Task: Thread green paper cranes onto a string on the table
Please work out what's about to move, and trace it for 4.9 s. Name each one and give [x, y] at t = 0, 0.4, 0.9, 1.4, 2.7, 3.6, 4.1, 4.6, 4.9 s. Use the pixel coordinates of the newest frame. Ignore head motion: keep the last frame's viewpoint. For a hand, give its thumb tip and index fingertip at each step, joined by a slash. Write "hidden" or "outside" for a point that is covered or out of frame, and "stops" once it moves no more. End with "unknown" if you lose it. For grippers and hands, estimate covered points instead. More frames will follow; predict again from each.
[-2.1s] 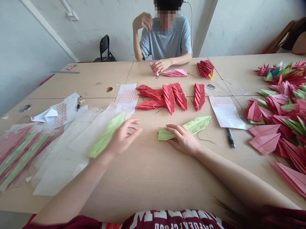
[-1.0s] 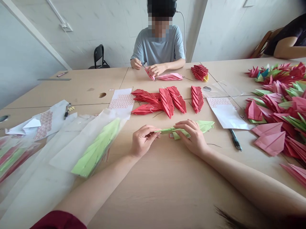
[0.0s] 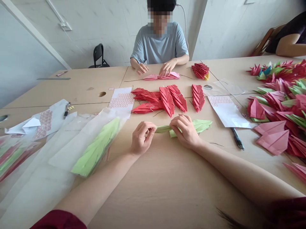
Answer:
string of green paper cranes: [184, 128] [181, 128] [183, 129] [181, 128] [182, 125] [186, 125] [185, 125] [183, 126] [175, 126]
left hand: [155, 129]/[156, 130] [161, 132]/[160, 131] [163, 133]/[163, 132] [163, 133]/[163, 133] [159, 128]/[161, 124] [160, 134]/[164, 132] [159, 134]/[165, 131] [159, 132]/[163, 125] [154, 123]/[148, 114]
right hand: [174, 125]/[171, 128] [173, 126]/[171, 128] [169, 131]/[168, 130] [168, 131]/[168, 132] [170, 128]/[167, 126] [169, 130]/[167, 131] [169, 132]/[167, 131] [168, 134]/[165, 134] [165, 134]/[167, 118]

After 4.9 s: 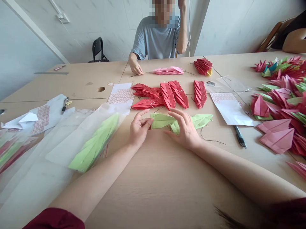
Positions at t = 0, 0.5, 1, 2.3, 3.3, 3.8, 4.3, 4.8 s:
string of green paper cranes: [176, 122] [176, 121] [176, 120] [175, 121] [179, 119] [179, 116] [181, 114] [182, 113]
left hand: [153, 119]/[148, 110] [148, 117]/[144, 112] [140, 114]/[138, 113] [157, 125]/[157, 114] [164, 120]/[160, 122] [161, 116]/[157, 119] [160, 115]/[156, 119] [159, 114]/[153, 120]
right hand: [165, 131]/[168, 114] [175, 126]/[170, 113] [173, 125]/[171, 116] [175, 128]/[172, 111] [188, 120]/[189, 121] [193, 117]/[198, 118] [195, 113]/[195, 114] [199, 113]/[199, 113]

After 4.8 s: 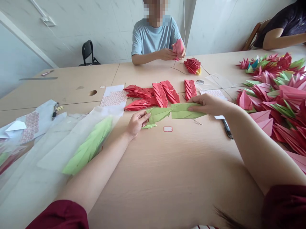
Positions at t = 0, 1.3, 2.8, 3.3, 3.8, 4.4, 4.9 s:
string of green paper cranes: [173, 112] [170, 112] [165, 121] [165, 121] [163, 121] [164, 121] [166, 122]
left hand: [152, 114]/[146, 120] [146, 111]/[143, 116] [157, 123]/[160, 123] [159, 125]/[160, 123] [160, 127]/[160, 127] [160, 127]/[161, 127] [159, 126]/[160, 123]
right hand: [188, 111]/[189, 111] [184, 111]/[184, 112] [168, 123]/[165, 121] [167, 123]/[166, 123] [166, 125]/[164, 126] [168, 121]/[167, 122] [166, 124]/[165, 121]

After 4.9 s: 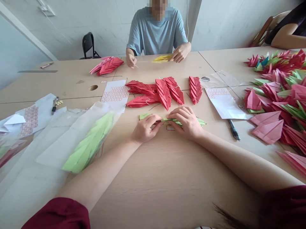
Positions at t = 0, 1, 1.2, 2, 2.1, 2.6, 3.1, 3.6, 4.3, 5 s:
right hand: [169, 122]/[168, 119] [169, 125]/[167, 124] [169, 125]/[166, 126] [169, 123]/[167, 123] [170, 123]/[168, 123] [170, 125]/[168, 125] [172, 121]/[171, 121] [170, 123]/[169, 118] [169, 122]/[169, 123] [174, 119]/[174, 117]

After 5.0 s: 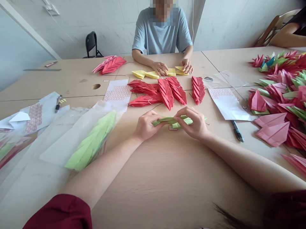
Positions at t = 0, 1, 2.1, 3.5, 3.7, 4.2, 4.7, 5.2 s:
left hand: [167, 123]/[165, 120] [165, 120]/[164, 119] [167, 124]/[167, 122] [170, 128]/[172, 122] [171, 130]/[171, 126] [169, 127]/[168, 124] [169, 128]/[170, 127] [167, 125]/[170, 125]
right hand: [177, 119]/[177, 117] [177, 117]/[177, 113] [173, 122]/[171, 123] [173, 125]/[171, 125] [173, 127]/[170, 127] [177, 124]/[173, 122] [181, 123]/[176, 122] [188, 118]/[185, 117]

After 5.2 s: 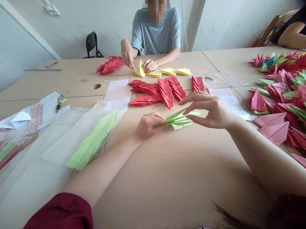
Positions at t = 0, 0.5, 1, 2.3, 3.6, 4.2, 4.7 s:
string of green paper cranes: [178, 120] [175, 121] [174, 120] [173, 121] [172, 117] [169, 114] [171, 114]
left hand: [167, 124]/[170, 125] [167, 127]/[168, 127] [169, 126]/[164, 128] [170, 127]/[164, 128] [168, 126]/[166, 120] [164, 116]/[164, 119] [161, 113]/[161, 111]
right hand: [188, 117]/[184, 117] [174, 125]/[170, 123] [178, 122]/[173, 119] [173, 127]/[170, 124] [182, 109]/[179, 113] [168, 133]/[167, 118] [174, 121]/[171, 121]

